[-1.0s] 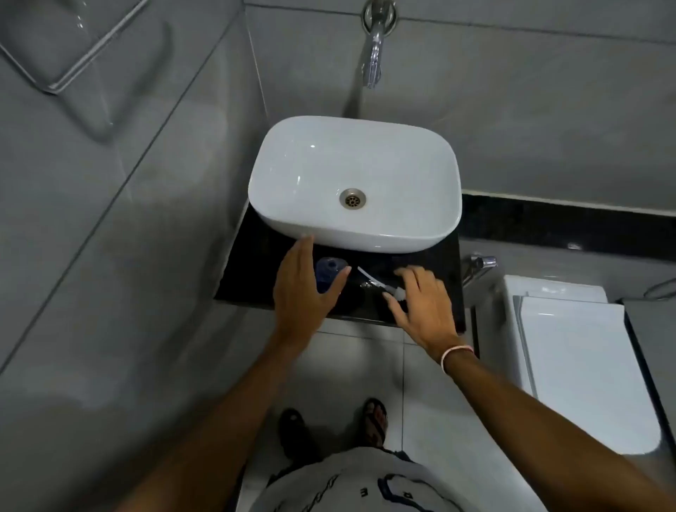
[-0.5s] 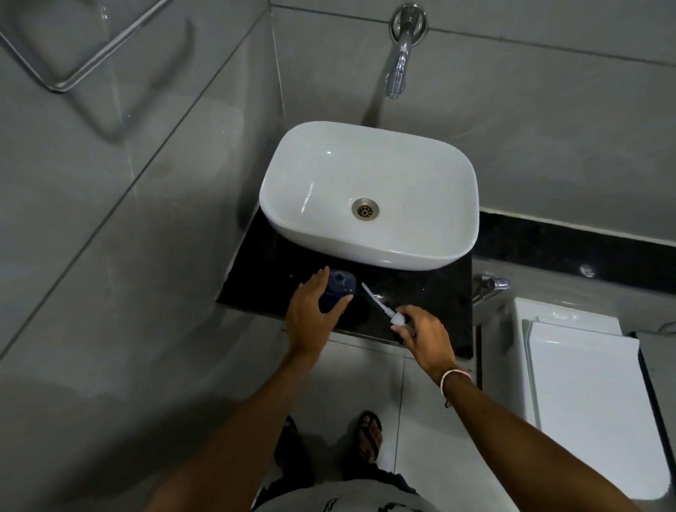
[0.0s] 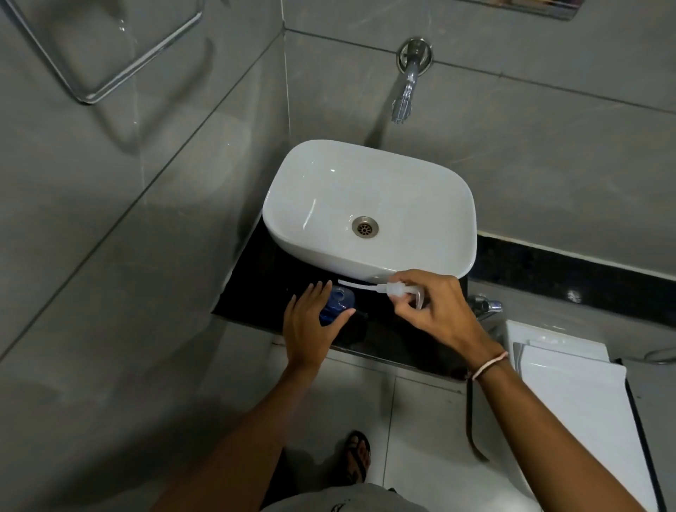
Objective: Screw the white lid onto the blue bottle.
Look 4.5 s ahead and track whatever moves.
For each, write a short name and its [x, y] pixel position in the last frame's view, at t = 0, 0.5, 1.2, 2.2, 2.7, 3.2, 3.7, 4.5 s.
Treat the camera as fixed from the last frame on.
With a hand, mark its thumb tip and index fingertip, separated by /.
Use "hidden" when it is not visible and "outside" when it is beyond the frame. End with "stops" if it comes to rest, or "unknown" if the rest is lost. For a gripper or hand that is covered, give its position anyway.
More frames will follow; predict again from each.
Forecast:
white pump lid: [398, 289] [357, 277] [339, 289] stops
right hand: [399, 298]/[392, 289] [360, 282]/[343, 270] [345, 311]/[352, 297] [335, 308]/[344, 281] [331, 303]/[341, 283] [335, 305]/[345, 291] [334, 306]/[342, 287] [329, 305]/[339, 276]

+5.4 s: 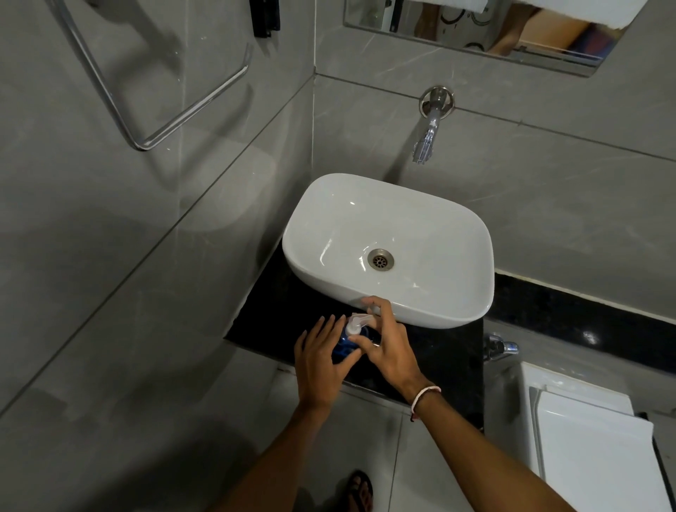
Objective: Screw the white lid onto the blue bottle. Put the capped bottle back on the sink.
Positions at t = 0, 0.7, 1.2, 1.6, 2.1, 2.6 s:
blue bottle: [348, 343] [347, 345] [345, 346] [344, 347] [328, 335] [266, 314]
white pump lid: [356, 324] [355, 326] [354, 326] [354, 326] [334, 318] [270, 296]
left hand: [357, 353]/[339, 322] [361, 354]/[340, 323] [365, 352]/[340, 322] [362, 355]/[339, 323] [341, 343]/[317, 317] [284, 319]/[263, 295]
right hand: [350, 335]/[359, 303] [358, 327]/[352, 303] [350, 336]/[357, 325] [344, 338]/[354, 328] [346, 322]/[339, 322] [286, 309]/[288, 299]

